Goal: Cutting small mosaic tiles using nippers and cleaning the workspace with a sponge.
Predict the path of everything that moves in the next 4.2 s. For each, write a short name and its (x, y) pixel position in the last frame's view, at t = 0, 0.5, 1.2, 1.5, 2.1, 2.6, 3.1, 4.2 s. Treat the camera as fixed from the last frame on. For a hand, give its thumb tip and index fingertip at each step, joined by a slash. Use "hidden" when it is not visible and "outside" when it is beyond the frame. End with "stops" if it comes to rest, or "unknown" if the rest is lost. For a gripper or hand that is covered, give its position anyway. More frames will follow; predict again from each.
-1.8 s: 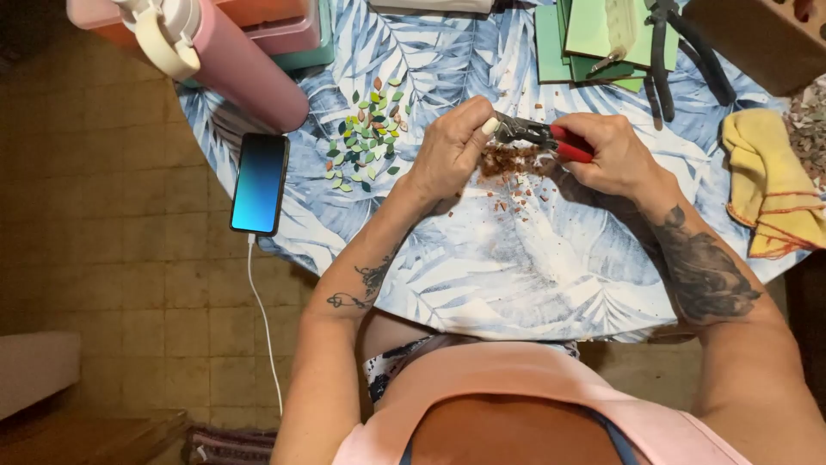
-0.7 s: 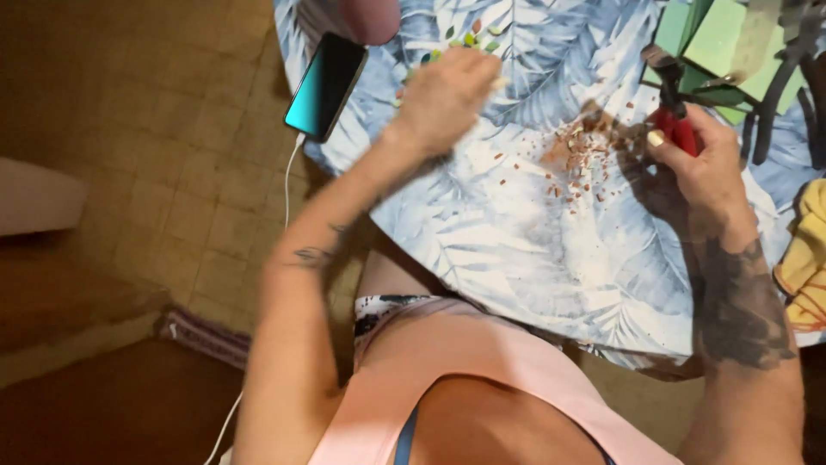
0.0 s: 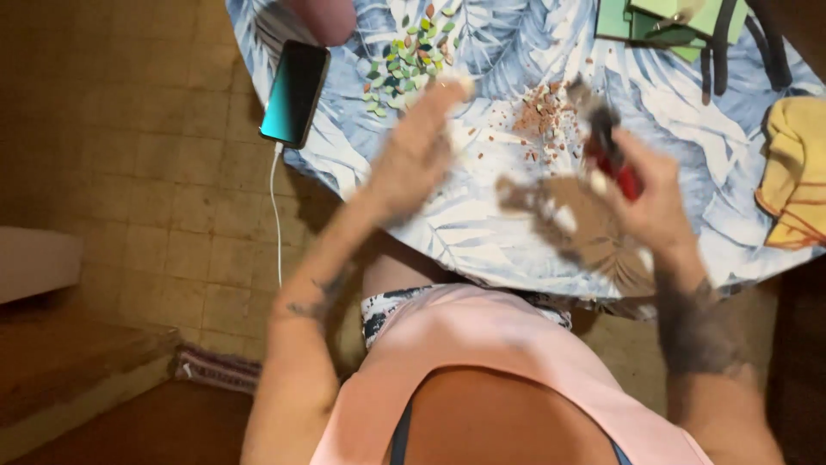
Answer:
red-handled tile nippers: (607, 142) (453, 217) (370, 204) (328, 213) (361, 172) (368, 175) (366, 159) (373, 169)
yellow cloth: (795, 171) (795, 171) (802, 133) (524, 245) (475, 101) (565, 76) outside (520, 58)
pile of reddish tile chips: (542, 114) (542, 114) (542, 114) (542, 114) (542, 114) (590, 109) (539, 76) (578, 93)
left hand: (449, 147)/(474, 86) (470, 215)/(480, 213) (378, 204)/(384, 220) (335, 221)/(341, 234) (372, 167)/(374, 185) (385, 171)/(390, 189) (383, 158)/(386, 179) (387, 167)/(392, 183)
right hand: (590, 171)/(582, 158) (559, 222)/(573, 185) (787, 171)/(796, 146) (544, 278)/(526, 261) (451, 123)/(446, 108) (504, 99)/(545, 76) outside (490, 48)/(506, 41)

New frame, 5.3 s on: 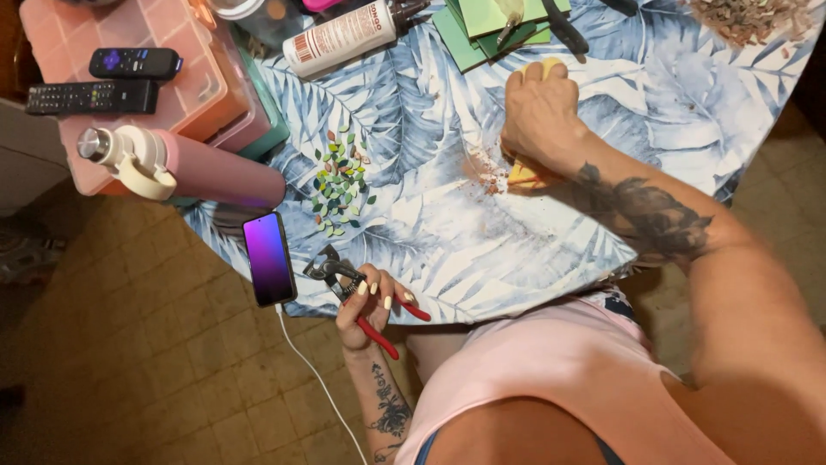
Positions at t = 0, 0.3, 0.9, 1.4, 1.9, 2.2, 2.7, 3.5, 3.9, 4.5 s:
yellow cloth: (536, 129) (444, 238) (520, 107) (513, 83) (540, 118) (520, 102) (586, 110) (680, 65) (591, 72) (496, 192)
pile of reddish tile chips: (488, 168) (524, 133) (566, 95) (585, 89) (585, 87) (586, 86) (589, 93) (594, 107) stops
right hand: (515, 112)/(529, 92) (447, 260)/(414, 247) (514, 139)/(504, 121) (506, 99)/(479, 81) (536, 101)/(522, 82) (515, 89)/(499, 81) (574, 105)/(574, 76) (667, 60)/(632, 62) (574, 71)/(560, 75) (493, 218)/(465, 208)

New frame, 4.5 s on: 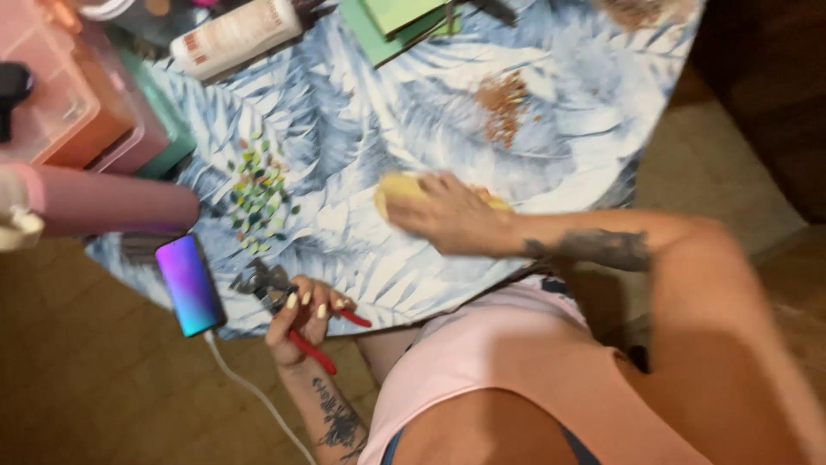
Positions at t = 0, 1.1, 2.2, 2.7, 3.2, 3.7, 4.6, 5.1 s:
red-handled tile nippers: (297, 310) (304, 306) (305, 297) (311, 301) (306, 300) (294, 313) (535, 79) (548, 92)
yellow cloth: (419, 196) outside (560, 24) (516, 148) (578, 51) (574, 20) (618, 32) (618, 32)
left hand: (293, 301)/(304, 303) (296, 293)/(307, 299) (299, 287)/(312, 298) (311, 290)/(320, 300) (301, 290)/(316, 294) (316, 299)/(322, 299) (400, 156)/(405, 149) (385, 62)/(349, 29)
right hand: (419, 223)/(390, 216) (557, 9)/outside (560, 44)/(538, 23) (513, 171)/(507, 160) (598, 80)/(573, 61) (568, 80)/(556, 23) (539, 131)/(567, 63) (473, 88)/(491, 41)

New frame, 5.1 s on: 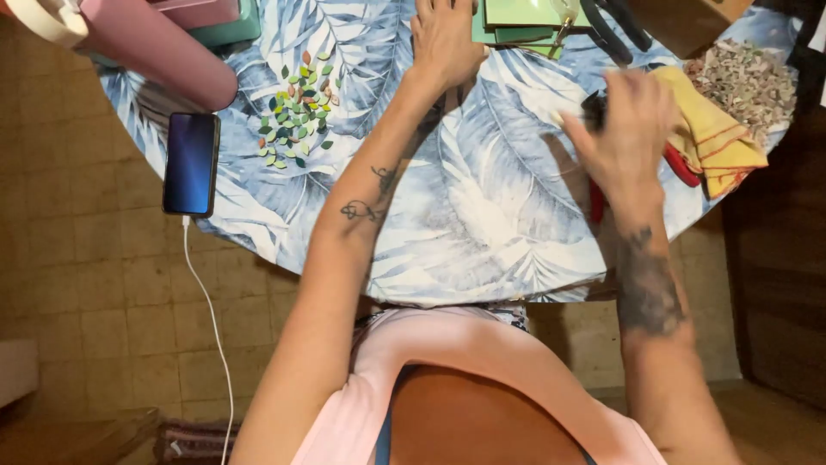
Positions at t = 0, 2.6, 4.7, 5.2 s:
square mint-green tile: (483, 26) (477, 9) (437, 177) (434, 199)
left hand: (485, 46)/outside (475, 11)/(480, 9) (395, 161)/(377, 164) (396, 181)/(371, 163)

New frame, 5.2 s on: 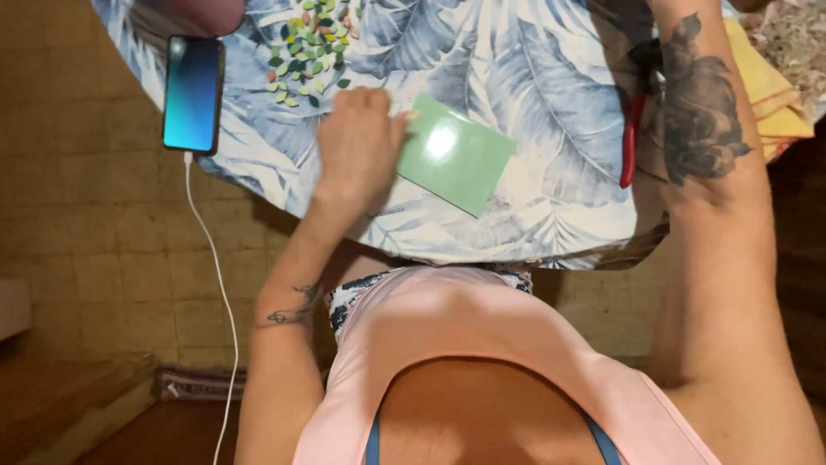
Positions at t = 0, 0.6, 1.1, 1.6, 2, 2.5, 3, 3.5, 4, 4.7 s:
square mint-green tile: (454, 155) (445, 134) (455, 120) (457, 105) stops
clear-handled glass cutter: hidden (661, 23) (622, 98) (540, 145) (542, 139) (544, 133) (540, 135) (541, 143) (538, 146) (532, 146)
left hand: (415, 133)/(389, 111) (509, 175)/(496, 93) (437, 162)/(447, 104) (428, 161)/(397, 93) (434, 176)/(409, 101) (482, 223)/(502, 175) (422, 175)/(393, 115) (415, 169)/(397, 110) (417, 174)/(396, 107) (430, 205)/(395, 115)

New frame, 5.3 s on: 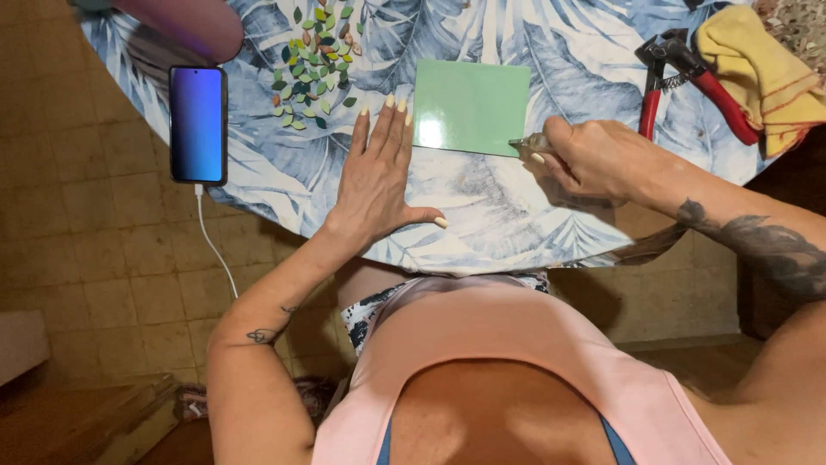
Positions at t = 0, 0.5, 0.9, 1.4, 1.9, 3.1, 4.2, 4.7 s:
clear-handled glass cutter: (542, 142) (518, 141) (500, 140) (475, 140) (447, 138) (495, 134) outside outside
left hand: (448, 226)/(410, 121) (447, 228)/(409, 122) (447, 228)/(408, 121) (445, 227)/(406, 121) (445, 230)/(404, 122) (448, 213)/(410, 121) (440, 155)/(439, 52) (446, 149)/(450, 31)
right hand: (543, 162)/(560, 152) (524, 160)/(542, 148) (509, 156)/(527, 142) (485, 156)/(505, 139) (462, 151)/(481, 132) (508, 139)/(513, 110) outside unknown

